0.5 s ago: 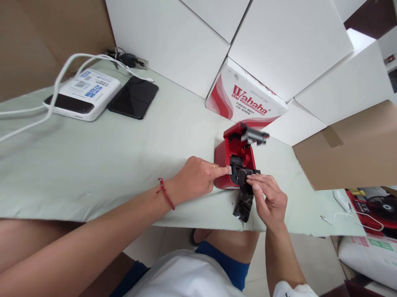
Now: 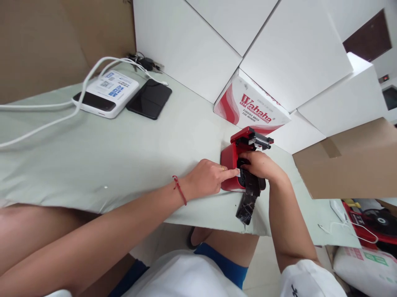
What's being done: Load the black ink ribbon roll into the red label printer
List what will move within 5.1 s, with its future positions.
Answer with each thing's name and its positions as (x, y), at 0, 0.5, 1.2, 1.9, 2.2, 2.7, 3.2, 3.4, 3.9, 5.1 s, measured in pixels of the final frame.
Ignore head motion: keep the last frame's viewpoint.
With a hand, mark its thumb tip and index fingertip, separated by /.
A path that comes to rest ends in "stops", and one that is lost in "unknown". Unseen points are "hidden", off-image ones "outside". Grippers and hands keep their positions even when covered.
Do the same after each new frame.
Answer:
red label printer with hinged lid: (238, 153) (238, 153) (238, 153) (238, 153) (238, 153) (241, 157) (244, 159) (245, 161) (244, 162) (239, 154)
black ink ribbon roll: (244, 165) (281, 180) (260, 195) (246, 161) (244, 166) (243, 170) hidden hidden hidden (245, 162)
left hand: (217, 176)/(236, 173) (216, 177)/(237, 171) (216, 179)/(238, 170) (229, 185)/(250, 179) (229, 193)/(249, 187) (231, 198)/(250, 193) (228, 181)/(250, 170) (221, 176)/(243, 156) (227, 173)/(238, 172) (219, 178)/(238, 172)
right hand: (244, 165)/(236, 160) (283, 183)/(279, 175) (254, 191)/(250, 188) (250, 162)/(242, 154) (246, 165)/(236, 159) (264, 142)/(257, 136) (260, 166)/(250, 164) (260, 166)/(249, 165) (258, 179)/(249, 173) (245, 165)/(240, 159)

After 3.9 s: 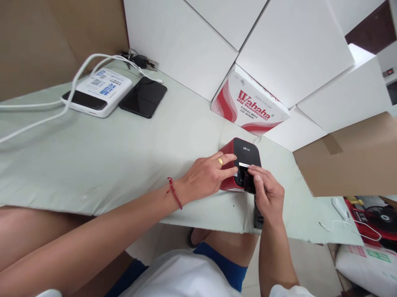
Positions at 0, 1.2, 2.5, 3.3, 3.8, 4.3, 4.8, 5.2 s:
red label printer with hinged lid: (240, 160) (234, 152) (234, 152) (234, 152) (236, 160) (239, 160) (245, 158) (243, 160)
black ink ribbon roll: hidden (244, 160) (292, 188) (243, 164) (241, 167) stops
left hand: (224, 171)/(236, 170) (217, 176)/(236, 170) (229, 183)/(239, 184) (232, 198)/(250, 193) (233, 198)/(251, 194) (230, 185)/(253, 179) (221, 172)/(244, 164) (224, 171)/(237, 172)
right hand: (256, 177)/(247, 172) (244, 163)/(238, 157) (291, 190)/(281, 180) (238, 161)/(233, 165) (263, 140)/(255, 134) (262, 168)/(251, 164) (261, 168)/(250, 166) (257, 193)/(247, 187)

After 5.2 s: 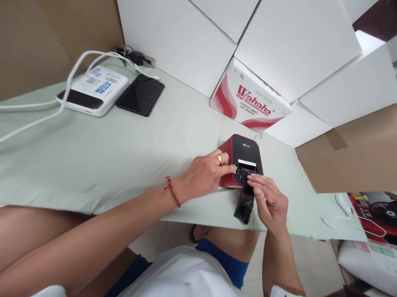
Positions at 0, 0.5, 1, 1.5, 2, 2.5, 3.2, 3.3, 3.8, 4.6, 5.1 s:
red label printer with hinged lid: (239, 158) (231, 154) (231, 154) (231, 154) (231, 154) (231, 154) (233, 153) (234, 153) (236, 157) (241, 161) (237, 154)
black ink ribbon roll: (240, 165) (240, 165) (242, 158) (275, 185) (256, 199) (243, 158) (236, 168) stops
left hand: (222, 169)/(235, 170) (216, 174)/(235, 170) (215, 177)/(236, 169) (220, 168)/(211, 178) (228, 171)/(212, 181) (231, 192)/(253, 183) (232, 202)/(255, 191) (233, 204)/(256, 194) (225, 177)/(247, 163) (221, 169)/(235, 170) (217, 176)/(235, 169)
right hand: (256, 191)/(246, 185) (250, 160)/(247, 164) (246, 161)/(237, 153) (281, 186)/(273, 180) (260, 202)/(250, 194) (248, 159)/(238, 151) (262, 131)/(260, 120) (254, 135)/(254, 123) (254, 166)/(244, 163) (251, 191)/(243, 184) (252, 160)/(246, 158)

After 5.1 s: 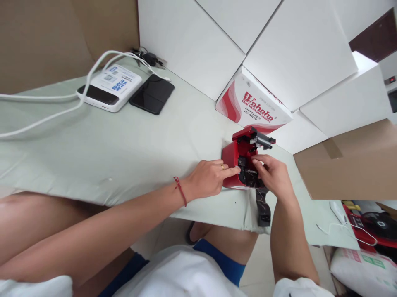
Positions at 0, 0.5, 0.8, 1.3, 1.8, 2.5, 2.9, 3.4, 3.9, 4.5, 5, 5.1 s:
red label printer with hinged lid: (241, 154) (241, 154) (241, 154) (241, 154) (241, 154) (241, 155) (242, 158) (245, 161) (246, 164) (241, 153) stops
black ink ribbon roll: (244, 164) (267, 163) (270, 194) (261, 192) (266, 174) (244, 167) (244, 167) (244, 167) (244, 167) (244, 167) (253, 159) (279, 172)
left hand: (221, 176)/(239, 171) (219, 175)/(240, 170) (219, 176)/(240, 170) (220, 176)/(240, 170) (222, 178)/(239, 171) (232, 189)/(249, 187) (233, 190)/(252, 188) (219, 168)/(243, 151) (225, 170)/(240, 171) (220, 173)/(238, 171) stops
right hand: (255, 162)/(249, 160) (269, 169)/(267, 158) (273, 195)/(268, 188) (263, 188)/(258, 182) (268, 175)/(261, 165) (261, 144)/(254, 141) (267, 150)/(257, 146) (259, 167)/(249, 165) (257, 192)/(250, 185) (256, 161)/(250, 158) (257, 166)/(254, 157) (282, 178)/(278, 167)

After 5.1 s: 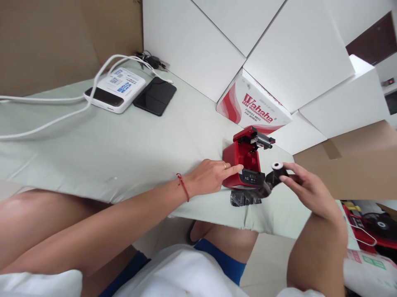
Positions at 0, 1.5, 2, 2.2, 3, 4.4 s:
black ink ribbon roll: (279, 172) (246, 167) (246, 168) (246, 168) hidden (265, 162)
left hand: (219, 175)/(241, 168) (234, 196)/(254, 186) (236, 200)/(263, 193) (237, 199)/(262, 192) (225, 168)/(242, 165) (221, 176)/(240, 170)
right hand: (281, 177)/(277, 167) (245, 164)/(238, 166) (264, 135)/(262, 126) (262, 147)/(257, 141) (258, 169)/(250, 164) (264, 167)/(263, 159)

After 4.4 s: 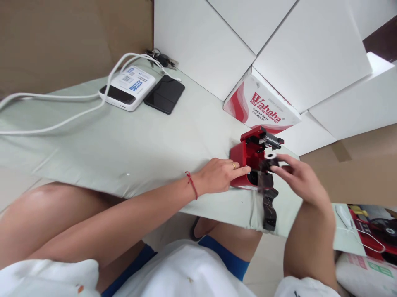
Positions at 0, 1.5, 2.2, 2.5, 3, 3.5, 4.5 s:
black ink ribbon roll: (272, 162) (257, 161) (253, 161) (252, 165) (251, 167) hidden hidden
left hand: (226, 175)/(246, 170) (236, 178)/(254, 170) (239, 190)/(263, 187) (239, 192)/(261, 186) (239, 195)/(263, 190) (234, 172)/(254, 161) (229, 173)/(243, 173)
right hand: (271, 167)/(270, 158) (259, 163)/(252, 156) (255, 162)/(250, 163) (249, 162)/(243, 165) (268, 144)/(266, 133) (272, 177)/(256, 164) (269, 192)/(257, 187)

